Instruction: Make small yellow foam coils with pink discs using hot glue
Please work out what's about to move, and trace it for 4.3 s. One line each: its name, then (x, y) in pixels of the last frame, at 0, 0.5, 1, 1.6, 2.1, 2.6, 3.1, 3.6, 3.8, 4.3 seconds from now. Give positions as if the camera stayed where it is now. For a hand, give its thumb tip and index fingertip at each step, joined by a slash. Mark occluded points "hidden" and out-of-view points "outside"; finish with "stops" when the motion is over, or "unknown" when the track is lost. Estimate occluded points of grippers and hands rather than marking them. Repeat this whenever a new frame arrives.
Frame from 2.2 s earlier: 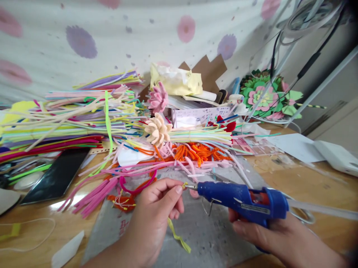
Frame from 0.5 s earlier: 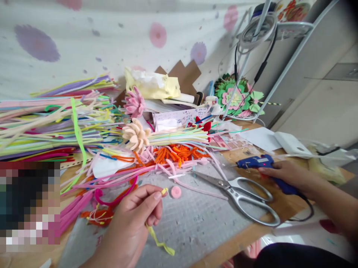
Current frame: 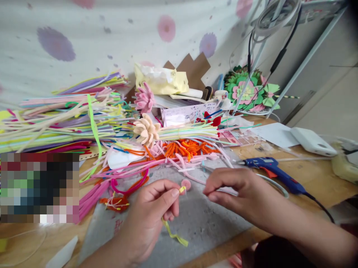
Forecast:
thin yellow strip: (166, 223) (168, 223) (169, 223) (169, 223) (169, 225) (171, 226) (175, 231) (168, 232) (164, 232) (164, 233)
left hand: (180, 188)/(181, 197) (183, 195)/(186, 202) (182, 195)/(186, 202) (182, 195)/(186, 205) (183, 197)/(187, 205) (184, 199)/(189, 206) (186, 205)/(191, 216) (186, 200)/(185, 209) (182, 193)/(183, 205) (183, 193)/(185, 200)
right hand: (207, 197)/(208, 201) (182, 210)/(191, 198) (187, 199)/(191, 198) (185, 201)/(194, 196) (182, 203)/(191, 192) (185, 204)/(196, 201) (183, 217)/(196, 205) (183, 216)/(187, 203) (183, 211)/(180, 200) (185, 193)/(184, 197)

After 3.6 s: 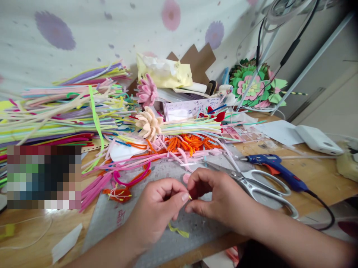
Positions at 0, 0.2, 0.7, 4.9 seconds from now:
thin yellow strip: (170, 223) (166, 223) (166, 224) (163, 206)
left hand: (188, 192)/(187, 202) (184, 186)/(185, 198) (185, 186)/(187, 193) (178, 173)/(178, 180)
right hand: (185, 208)/(189, 196) (185, 203)/(182, 193) (187, 186)/(185, 190) unknown

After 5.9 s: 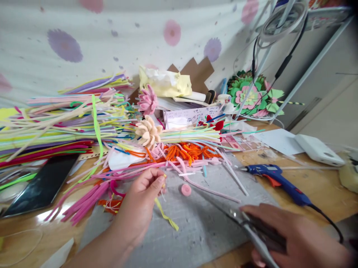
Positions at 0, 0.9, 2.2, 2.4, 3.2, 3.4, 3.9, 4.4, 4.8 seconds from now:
thin yellow strip: (158, 205) (163, 224) (163, 234) (166, 228) (163, 218) (162, 218) (162, 219) (162, 229) (165, 227)
left hand: (168, 177)/(167, 180) (180, 188)/(174, 189) (184, 199)/(182, 206) (184, 198)/(185, 205) (178, 186)/(179, 191) (176, 186)/(178, 192) (178, 187)/(180, 192) (182, 196)/(182, 205) (183, 196)/(182, 204)

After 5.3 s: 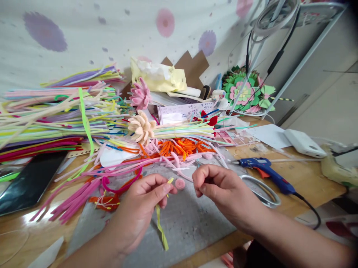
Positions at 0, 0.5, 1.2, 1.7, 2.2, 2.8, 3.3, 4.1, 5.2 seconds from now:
blue hot glue gun: (267, 168) (267, 168) (267, 168) (267, 168) (267, 168) (256, 162) (278, 161) (229, 185) (228, 193)
thin yellow strip: (158, 213) (158, 213) (158, 212) (157, 213) (157, 223) (161, 213) (159, 213) (151, 209) (153, 211)
left hand: (173, 183)/(174, 190) (174, 183)/(174, 189) (173, 183)/(173, 190) (172, 185)/(174, 191) (176, 191)/(177, 199) (172, 185)/(174, 191) (170, 182)/(172, 189) (163, 181)/(165, 187) (166, 184)/(168, 190)
right hand: (195, 187)/(198, 189) (195, 189)/(205, 182) (199, 183)/(205, 185) (189, 191)/(189, 184) (176, 188)/(176, 188) (254, 170)/(255, 178) (279, 168)/(282, 171) (208, 201)/(209, 196) (209, 203)/(216, 214)

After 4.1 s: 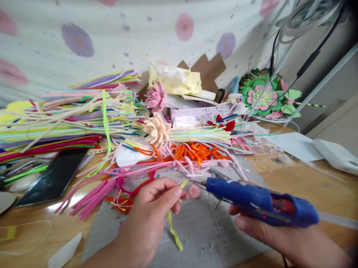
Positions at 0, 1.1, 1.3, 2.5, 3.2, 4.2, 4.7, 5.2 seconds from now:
blue hot glue gun: (263, 204) (260, 212) (261, 212) (318, 179) (310, 189) stops
thin yellow strip: (170, 219) (172, 221) (172, 221) (183, 219) (192, 238) (175, 230) (171, 235) (171, 235)
left hand: (182, 188)/(185, 196) (185, 192)/(188, 199) (186, 191)/(189, 197) (191, 194)/(187, 198) (196, 205)/(193, 208) (192, 198)/(191, 205) (194, 196)/(191, 203) (194, 198)/(190, 209)
right hand: (233, 217)/(232, 211) (234, 220)/(243, 235) (234, 219)/(243, 234) (298, 170)/(309, 185) (208, 195)/(196, 199) (200, 200)/(206, 206) (196, 200)/(201, 204) (199, 201)/(195, 196)

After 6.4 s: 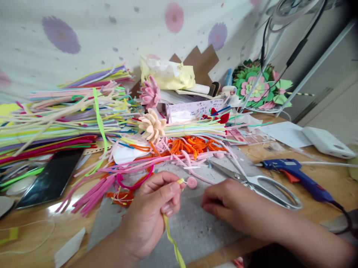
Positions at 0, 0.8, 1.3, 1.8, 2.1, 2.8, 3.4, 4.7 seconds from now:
thin yellow strip: (166, 223) (171, 231) (174, 227) (175, 231) (174, 229) (174, 227) (176, 228) (174, 230)
left hand: (182, 184)/(179, 187) (191, 200)/(191, 207) (195, 197)/(194, 205) (195, 202)/(195, 206) (195, 200)/(193, 205) (190, 194)/(190, 206) (193, 199)/(195, 203) (192, 200)/(194, 209)
right hand: (205, 205)/(204, 213) (195, 197)/(200, 201) (193, 190)/(200, 196) (191, 198)/(195, 189) (195, 192)/(190, 187) (192, 195)/(191, 187) (189, 195)/(195, 188) (199, 188)/(194, 184)

